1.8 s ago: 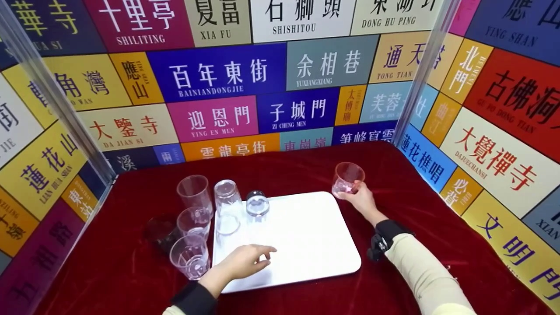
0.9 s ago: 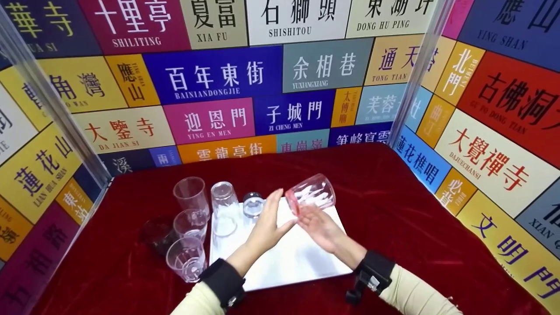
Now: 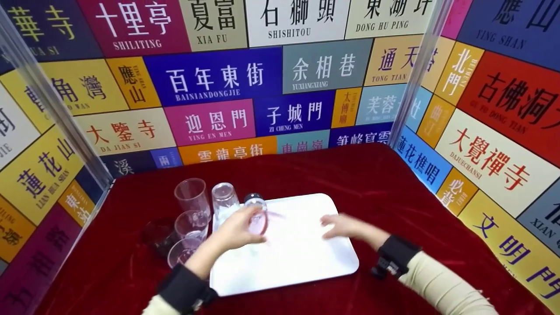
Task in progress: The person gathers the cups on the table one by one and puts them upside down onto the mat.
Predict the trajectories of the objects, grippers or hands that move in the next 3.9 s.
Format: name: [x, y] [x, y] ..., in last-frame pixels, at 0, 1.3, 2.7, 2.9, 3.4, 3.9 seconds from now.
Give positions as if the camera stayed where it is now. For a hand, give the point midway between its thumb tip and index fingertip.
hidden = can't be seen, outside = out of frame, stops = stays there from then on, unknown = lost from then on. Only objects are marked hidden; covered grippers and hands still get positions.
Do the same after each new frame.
pink translucent cup: [261, 222] [225, 270] stops
left hand: [271, 221] [233, 257] [158, 237] [160, 234] [163, 233] [154, 231]
right hand: [327, 226] [365, 202] [370, 199] stops

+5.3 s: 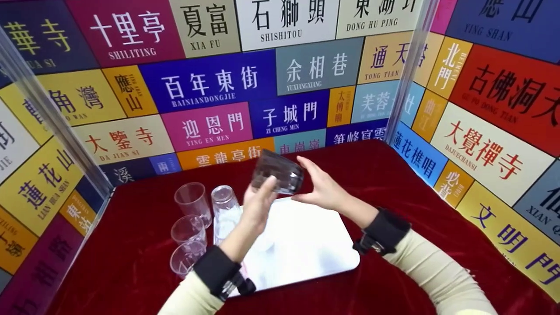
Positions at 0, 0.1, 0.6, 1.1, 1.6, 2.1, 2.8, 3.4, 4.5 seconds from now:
dark smoky cup: [278, 173] [281, 176] [291, 168] [291, 199] [282, 205] stops
left hand: [277, 170] [281, 172] [285, 186] [298, 242] [297, 255] [291, 255] [199, 226] [190, 275] [201, 267]
right hand: [300, 174] [299, 176] [305, 169] [303, 193] [283, 193] [279, 192] [316, 176] [364, 189] [364, 192]

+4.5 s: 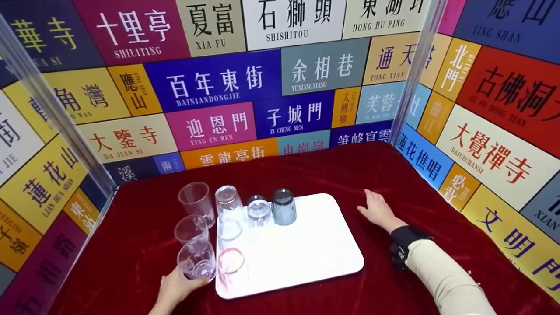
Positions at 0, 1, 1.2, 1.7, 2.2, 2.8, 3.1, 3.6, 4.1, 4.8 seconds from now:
clear faceted cup: [197, 261] [181, 246] [187, 225] [253, 197] [284, 191] [293, 191] [287, 183] [292, 197] [298, 206] [301, 209]
left hand: [204, 267] [189, 252] [197, 230] [262, 205] [285, 199] [292, 198] [294, 190] [300, 204] [311, 209] [314, 212]
right hand: [368, 194] [372, 192] [371, 192] [366, 187] [355, 182] [352, 184] [350, 185] [350, 185] [326, 194] [316, 207]

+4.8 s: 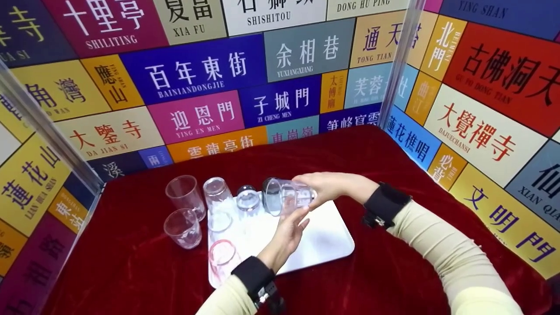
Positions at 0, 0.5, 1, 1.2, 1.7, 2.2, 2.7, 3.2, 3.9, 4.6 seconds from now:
clear faceted cup: [290, 197] [294, 197] [299, 203] [290, 216] [282, 215] stops
left hand: [304, 199] [311, 215] [313, 240] [311, 242] [303, 242] [277, 224] [161, 235] [188, 242] [191, 225] [189, 220]
right hand: [305, 194] [314, 192] [310, 198] [300, 207] [289, 209] [300, 184] [370, 178] [365, 176] [372, 174] [374, 177]

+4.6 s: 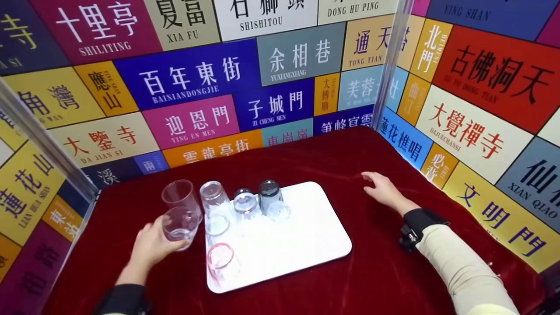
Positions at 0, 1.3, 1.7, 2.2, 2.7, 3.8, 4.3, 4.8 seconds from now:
short clear cup: [179, 227] [287, 186] [292, 192] [293, 194] [306, 199] [289, 248] [294, 239] [294, 239]
left hand: [185, 224] [292, 185] [293, 192] [295, 195] [291, 222] [263, 225] [261, 229] [169, 195]
right hand: [369, 177] [318, 187] [312, 192] [305, 192] [316, 194] [291, 244] [297, 229] [365, 166]

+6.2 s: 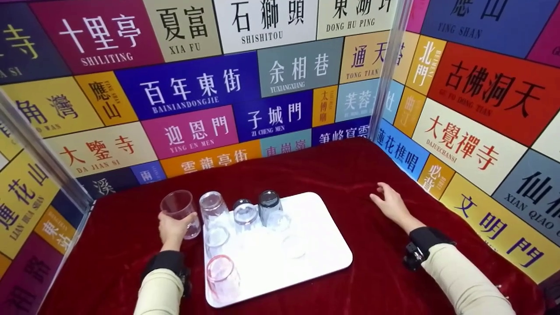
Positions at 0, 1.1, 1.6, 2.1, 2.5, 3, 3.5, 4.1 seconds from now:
tall clear cup: [181, 214] [172, 202] [167, 202] [156, 202] [154, 201] [154, 202] [157, 201] [175, 189]
left hand: [186, 210] [175, 200] [171, 199] [159, 199] [154, 201] [157, 199] [155, 200] [175, 188]
right hand: [380, 186] [371, 187] [371, 187] [368, 187] [365, 188] [363, 188] [355, 182] [297, 165]

